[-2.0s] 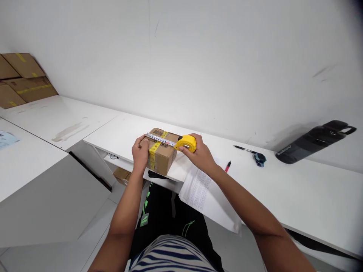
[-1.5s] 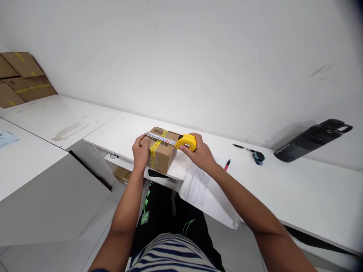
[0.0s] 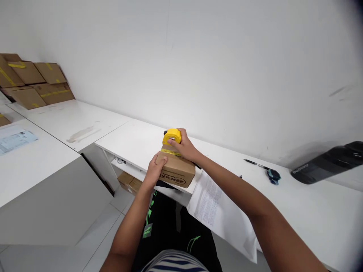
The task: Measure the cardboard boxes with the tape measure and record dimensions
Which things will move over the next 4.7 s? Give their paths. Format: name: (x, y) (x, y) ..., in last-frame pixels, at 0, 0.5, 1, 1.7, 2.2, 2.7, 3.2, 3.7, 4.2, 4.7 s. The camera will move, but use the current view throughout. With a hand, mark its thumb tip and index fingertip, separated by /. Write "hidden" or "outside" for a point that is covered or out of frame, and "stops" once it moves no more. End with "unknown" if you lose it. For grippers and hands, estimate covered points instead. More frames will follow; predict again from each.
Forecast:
small cardboard box with yellow tape: (177, 167) (178, 165) (177, 161) (177, 161) (176, 161) (182, 166) (178, 150) stops
yellow tape measure: (172, 137) (180, 146) (208, 152) (209, 152) (209, 154) (174, 144) (202, 163) (218, 185) (223, 192) (223, 192)
red pen: (244, 184) (244, 184) (244, 184) (244, 184) (244, 184) (244, 184) (244, 184) (243, 181) (254, 183) (248, 180)
left hand: (166, 157)/(164, 152) (166, 157)/(162, 148) (166, 156)/(162, 148) (166, 156)/(162, 148) (167, 156)/(162, 148) (173, 154)/(166, 146) (172, 156)/(159, 147) (224, 185)/(215, 179) (230, 197)/(221, 188) (231, 197)/(222, 188)
right hand: (168, 141)/(174, 134) (177, 153)/(180, 143) (207, 158)/(208, 149) (207, 159)/(207, 148) (208, 161)/(209, 143) (173, 150)/(176, 141) (196, 171)/(203, 160) (245, 177)/(238, 168) (241, 170)/(234, 174) (233, 173)/(238, 183)

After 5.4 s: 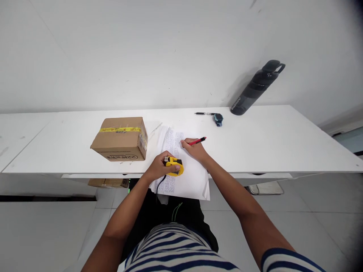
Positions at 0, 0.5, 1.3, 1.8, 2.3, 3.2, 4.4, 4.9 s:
small cardboard box with yellow tape: (121, 139) (121, 139) (121, 139) (121, 139) (121, 139) (127, 144) (134, 151) (134, 153)
yellow tape measure: (174, 166) (174, 166) (174, 165) (173, 166) (117, 148) (137, 131) (108, 125) (111, 130)
red pen: (195, 141) (196, 142) (197, 141) (186, 144) (166, 153) stops
left hand: (179, 168)/(174, 162) (180, 169)/(174, 162) (180, 168)/(174, 161) (179, 172)/(172, 163) (83, 153)/(68, 138) (103, 149)/(107, 144) (106, 146)/(102, 137) (115, 150)/(103, 146)
right hand: (182, 141)/(187, 149) (182, 141)/(185, 149) (184, 140)/(187, 148) (189, 138)/(188, 131) (111, 152)/(111, 130) (133, 138)/(131, 129) (102, 127)/(107, 116) (107, 134)/(110, 121)

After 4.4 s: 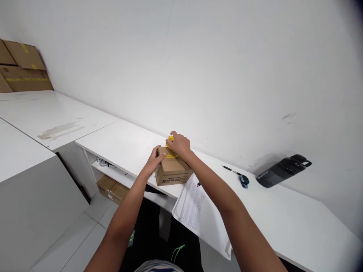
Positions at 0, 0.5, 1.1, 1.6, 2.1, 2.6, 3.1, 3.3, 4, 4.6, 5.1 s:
small cardboard box with yellow tape: (173, 167) (174, 168) (175, 165) (172, 164) (171, 159) (175, 166) (180, 169) (180, 168) (178, 163) (176, 163) (170, 156)
yellow tape measure: (170, 141) (172, 144) (198, 166) (201, 159) (186, 150) (169, 145) (173, 145) (169, 144) (205, 153) (207, 147) (214, 175)
left hand: (165, 153)/(161, 146) (168, 159)/(159, 152) (168, 158)/(160, 152) (165, 158)/(158, 153) (153, 162)/(147, 155) (169, 152)/(169, 150) (175, 155)/(172, 150) (174, 155)/(173, 152) (173, 154)/(166, 145) (174, 153)/(164, 146) (189, 169)/(172, 151)
right hand: (168, 140)/(172, 135) (170, 146)/(175, 139) (194, 168)/(201, 162) (196, 159)/(205, 151) (184, 149)/(193, 140) (165, 147)/(170, 128) (168, 150)/(169, 132) (166, 150)/(166, 132) (202, 160)/(205, 150) (203, 149)/(209, 141) (219, 168)/(221, 163)

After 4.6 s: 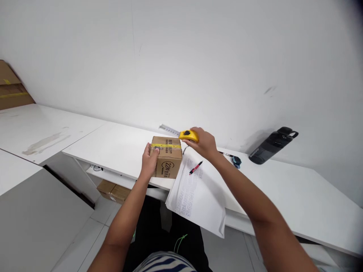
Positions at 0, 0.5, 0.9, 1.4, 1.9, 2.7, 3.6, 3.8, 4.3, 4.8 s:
small cardboard box with yellow tape: (166, 157) (156, 151) stops
yellow tape measure: (189, 136) (199, 163) (190, 177) (190, 179) (189, 178) (184, 174) (183, 174) (184, 174) (186, 176) (184, 167)
red pen: (196, 168) (196, 167) (196, 166) (222, 171) (218, 174) (219, 173) (220, 174) (221, 174) (211, 175) hidden
left hand: (158, 148)/(149, 142) (171, 161)/(153, 146) (196, 182)/(191, 180) (194, 185)/(191, 181) (193, 183)/(191, 180) (188, 176)/(188, 175) (188, 176)/(186, 176) (188, 176)/(187, 176) (189, 179)/(189, 177) (182, 182)/(169, 147)
right hand: (185, 140)/(190, 130) (201, 155)/(205, 150) (200, 159)/(194, 158) (209, 163)/(207, 168) (208, 167)/(209, 177) (209, 168)/(208, 177) (209, 169)/(210, 177) (210, 168)/(211, 177) (208, 169)/(207, 168) (182, 178)/(179, 169)

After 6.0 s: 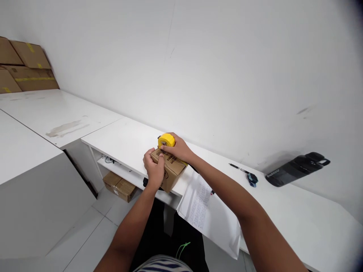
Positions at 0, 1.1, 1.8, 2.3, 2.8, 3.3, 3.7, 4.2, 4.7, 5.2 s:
yellow tape measure: (166, 141) (165, 140) (168, 144) (204, 157) (200, 151) (177, 136) (167, 138) (181, 150) (201, 168) (204, 143)
right hand: (162, 147)/(163, 138) (161, 148)/(161, 139) (165, 151)/(168, 145) (198, 163)/(197, 156) (196, 158)/(196, 151) (171, 139)/(177, 139) (162, 140)/(170, 142) (176, 155)/(185, 156) (194, 172)/(205, 175) (201, 143)/(199, 143)

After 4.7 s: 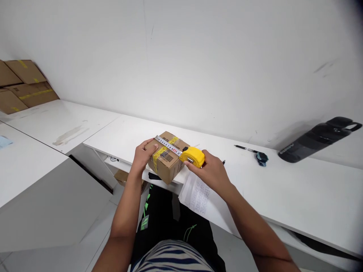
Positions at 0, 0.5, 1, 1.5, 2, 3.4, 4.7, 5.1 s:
small cardboard box with yellow tape: (168, 156) (165, 158) (169, 157) (161, 162) (164, 159) (163, 140) (166, 137) (166, 137)
yellow tape measure: (193, 156) (196, 130) (183, 135) (146, 138) (166, 144) (215, 152) (204, 173) (204, 173)
red pen: (223, 162) (223, 162) (223, 162) hidden hidden hidden (239, 171) (238, 172)
left hand: (158, 145)/(155, 140) (150, 148)/(148, 143) (149, 142)/(149, 140) (146, 150)/(147, 145) (148, 148)/(147, 142) (157, 143)/(140, 138) (211, 179)/(209, 177) (210, 180)/(209, 178)
right hand: (185, 162)/(198, 163) (190, 131)/(191, 130) (181, 135)/(179, 133) (144, 144)/(151, 141) (162, 150)/(169, 146) (210, 158)/(214, 153) (225, 163)/(225, 173) (224, 165)/(225, 174)

